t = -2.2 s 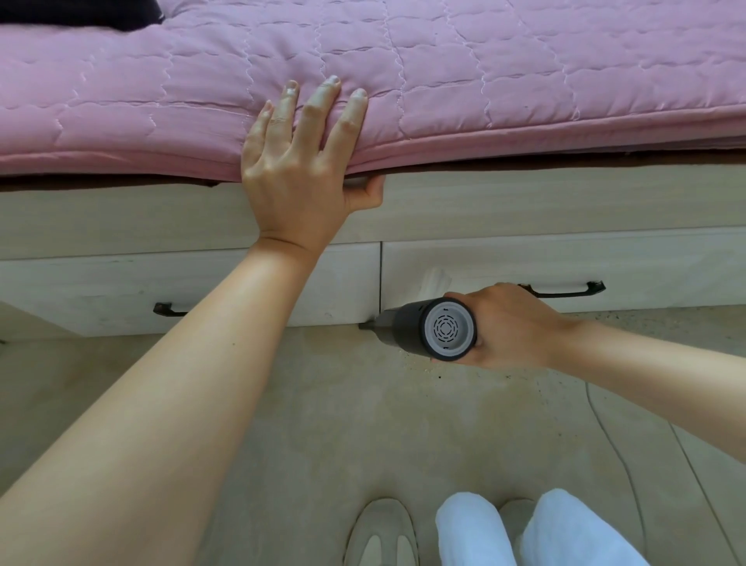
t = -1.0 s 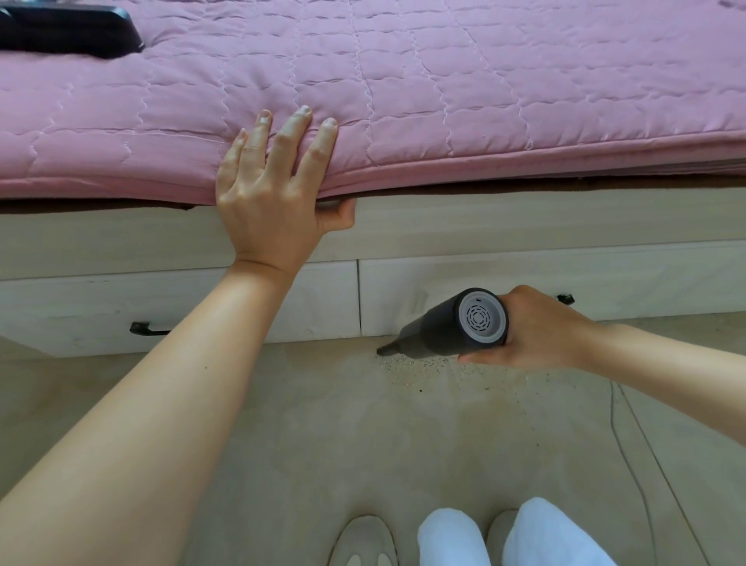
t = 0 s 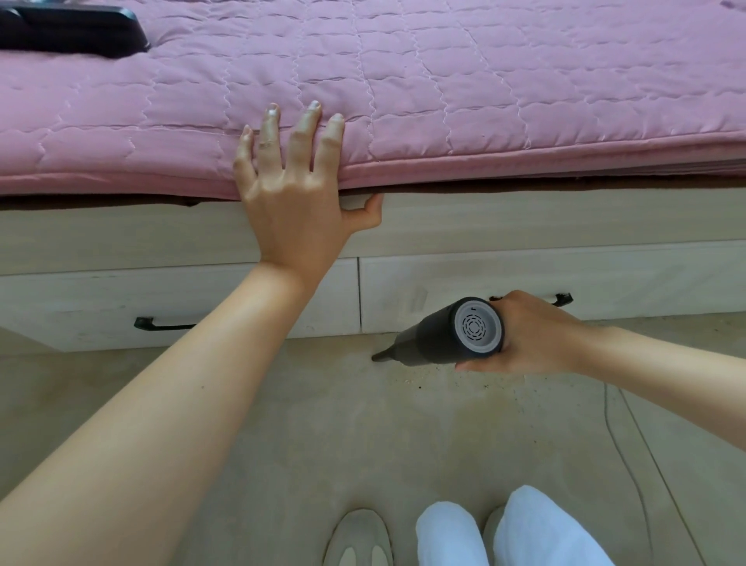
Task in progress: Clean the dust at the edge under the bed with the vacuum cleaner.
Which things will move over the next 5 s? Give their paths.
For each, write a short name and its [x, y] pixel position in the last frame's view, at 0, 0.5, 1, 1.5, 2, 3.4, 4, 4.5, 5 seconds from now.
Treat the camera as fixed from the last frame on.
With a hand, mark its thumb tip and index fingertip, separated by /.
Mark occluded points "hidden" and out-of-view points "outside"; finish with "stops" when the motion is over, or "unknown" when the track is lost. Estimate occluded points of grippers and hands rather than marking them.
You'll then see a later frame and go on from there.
black handheld vacuum cleaner: [441, 336] [477, 356] [490, 349] [494, 348] [504, 344] [475, 334] [458, 331] [458, 333] [491, 329]
left hand: [365, 179]/[319, 117] [433, 180]/[398, 115] [431, 171]/[407, 119] stops
right hand: [456, 364]/[457, 330] [495, 383]/[501, 359] [509, 381]/[510, 351] [513, 378]/[511, 348] [525, 369]/[520, 342] [490, 362]/[499, 342] [475, 360]/[473, 321] [474, 358]/[477, 323] [508, 358]/[507, 320]

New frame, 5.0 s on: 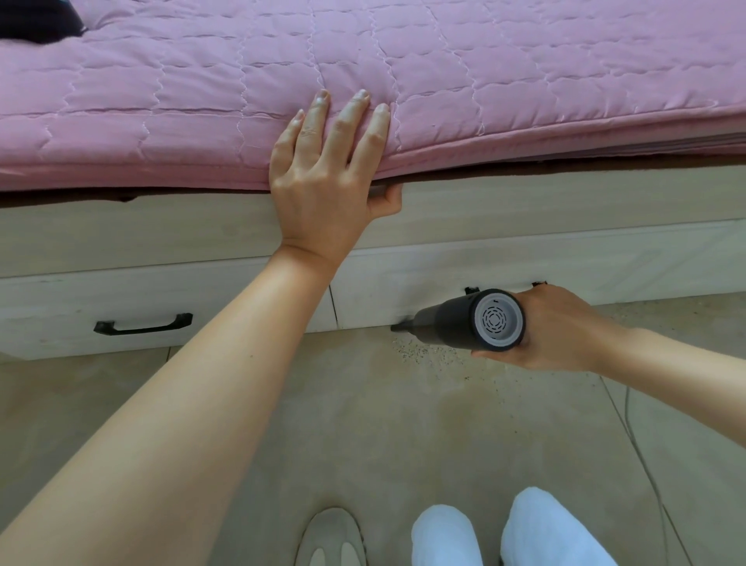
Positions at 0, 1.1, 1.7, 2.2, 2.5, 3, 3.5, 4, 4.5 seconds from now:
black handheld vacuum cleaner: [460, 322] [487, 324] [521, 345] [539, 335] [555, 343] [512, 325] [497, 328] [508, 325] [535, 325]
left hand: [392, 159]/[364, 104] [409, 162]/[363, 99] [454, 147]/[426, 89] [443, 162]/[421, 94] stops
right hand: [477, 351]/[478, 312] [508, 354]/[504, 320] [542, 374]/[545, 348] [553, 365]/[569, 342] [574, 371]/[603, 349] [532, 353]/[519, 307] [523, 353]/[508, 313] [531, 347]/[524, 311] [560, 352]/[550, 311]

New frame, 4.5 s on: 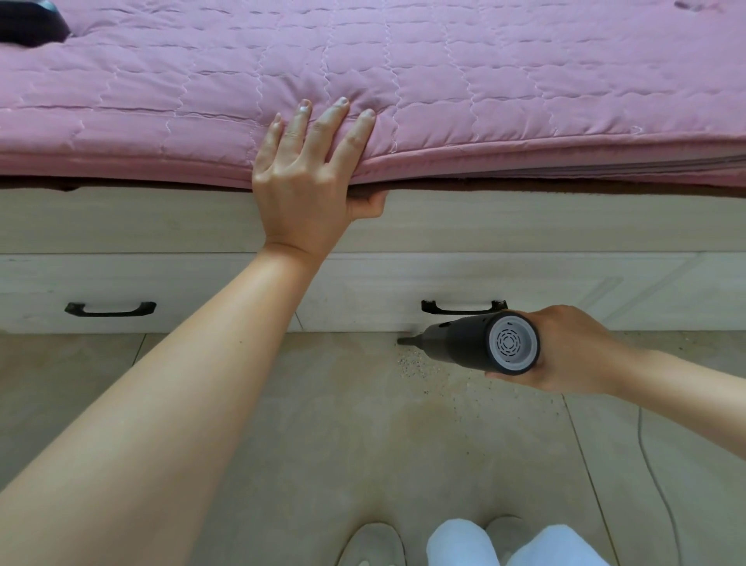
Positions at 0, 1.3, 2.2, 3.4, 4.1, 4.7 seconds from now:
black handheld vacuum cleaner: [471, 342] [465, 343] [487, 351] [500, 364] [527, 364] [526, 358]
left hand: [384, 172]/[352, 108] [380, 170]/[350, 107] [481, 180]/[492, 118] stops
right hand: [489, 372]/[489, 330] [481, 370]/[480, 330] [505, 383]/[510, 350] [518, 395]/[521, 362] [546, 396]/[552, 367] [545, 389]/[551, 364]

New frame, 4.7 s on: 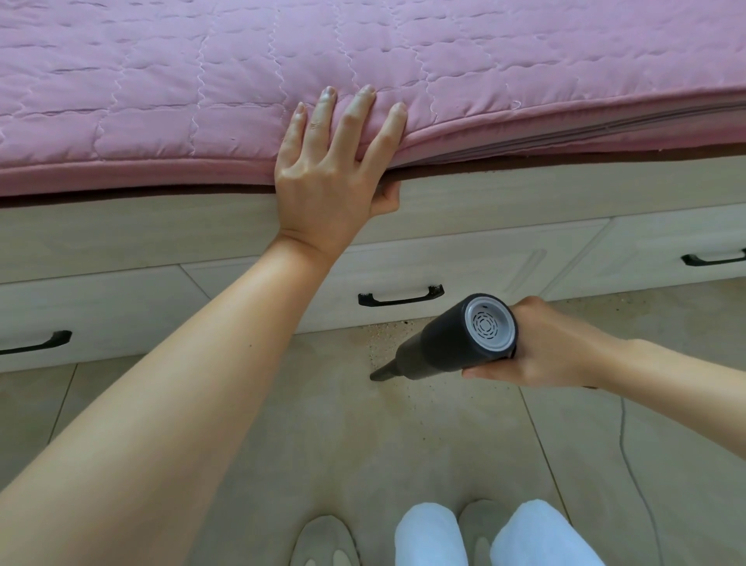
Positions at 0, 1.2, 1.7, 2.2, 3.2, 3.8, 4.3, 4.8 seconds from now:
black handheld vacuum cleaner: [448, 342] [433, 323] [419, 327] [406, 327] [451, 315] [466, 331] [451, 322] [475, 346]
right hand: [467, 371]/[472, 345] [444, 351]/[449, 311] [431, 353]/[434, 311] [417, 353]/[420, 309] [465, 344]/[464, 306] [484, 362]/[491, 332] [462, 351]/[464, 311] [492, 376]/[495, 345]

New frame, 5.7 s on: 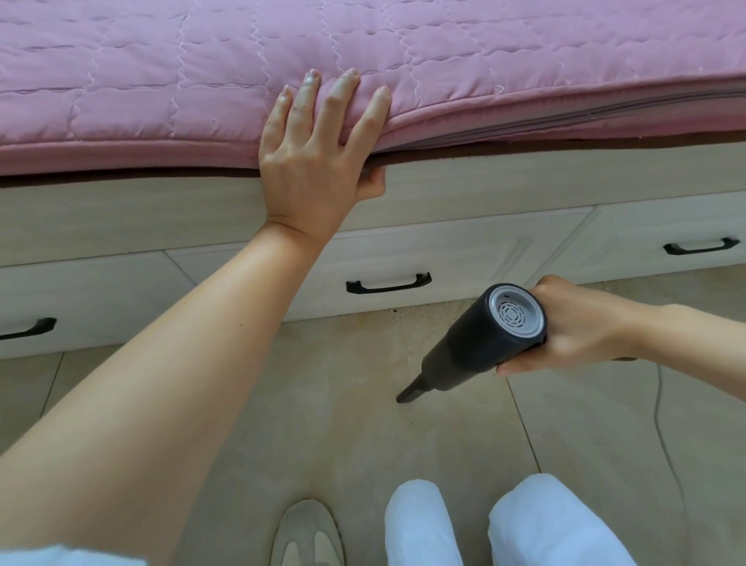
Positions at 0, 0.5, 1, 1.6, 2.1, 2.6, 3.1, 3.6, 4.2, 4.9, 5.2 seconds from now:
black handheld vacuum cleaner: [476, 341] [485, 342] [511, 349] [525, 330] [511, 312] [511, 297] [534, 315] [496, 305] [484, 301] [466, 314] [486, 306]
left hand: [375, 144]/[368, 81] [377, 146]/[371, 82] [417, 148]/[404, 73] [417, 152]/[404, 79] [417, 146]/[401, 74] [419, 151]/[401, 76] [438, 147]/[400, 74] [422, 153]/[398, 76] [425, 151]/[398, 78] [422, 153]/[398, 78] [433, 149]/[397, 77]
right hand: [498, 368]/[502, 344] [508, 367]/[511, 345] [535, 370]/[540, 347] [547, 355]/[552, 335] [531, 339]/[548, 321] [527, 327]/[540, 299] [554, 341]/[577, 319] [515, 332]/[506, 295] [503, 328]/[491, 284] [496, 333]/[487, 305] [511, 327]/[502, 295]

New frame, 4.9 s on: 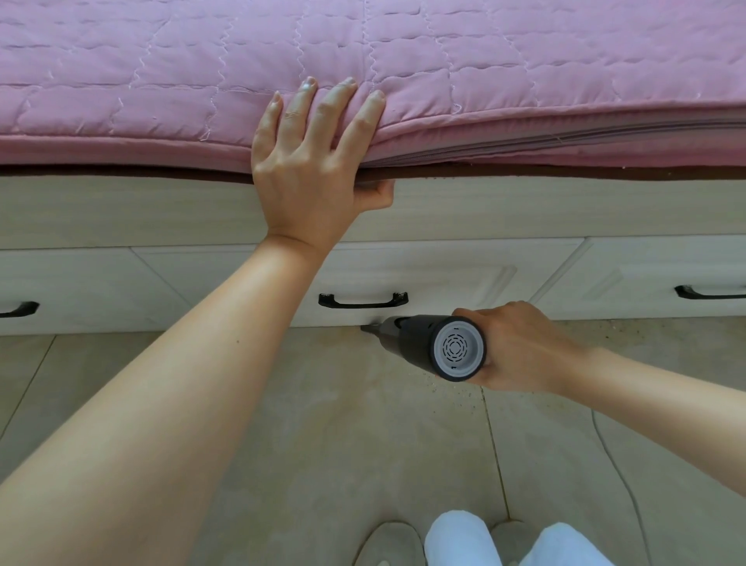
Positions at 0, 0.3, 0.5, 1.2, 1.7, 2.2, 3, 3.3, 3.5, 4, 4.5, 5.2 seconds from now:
black handheld vacuum cleaner: [425, 342] [449, 336] [476, 332] [488, 332] [497, 351] [494, 339] [507, 344] [521, 361] [524, 356] [550, 379] [572, 374] [572, 347]
left hand: [390, 169]/[360, 90] [398, 165]/[359, 89] [394, 161]/[361, 86] [449, 188]/[444, 82] [453, 187]/[449, 93] [452, 182]/[448, 94] [450, 181]/[448, 92] [448, 182]/[448, 93] [449, 181]/[448, 91] [450, 179]/[450, 92] [446, 179]/[448, 93] [453, 174]/[448, 93]
right hand: [451, 367]/[452, 335] [470, 362]/[470, 325] [493, 362]/[489, 315] [505, 365]/[505, 318] [514, 386]/[513, 341] [511, 373]/[513, 335] [525, 378]/[526, 342] [542, 393]/[552, 365] [543, 391]/[544, 354] [573, 415]/[572, 377] [599, 410]/[606, 383] [594, 381]/[618, 364]

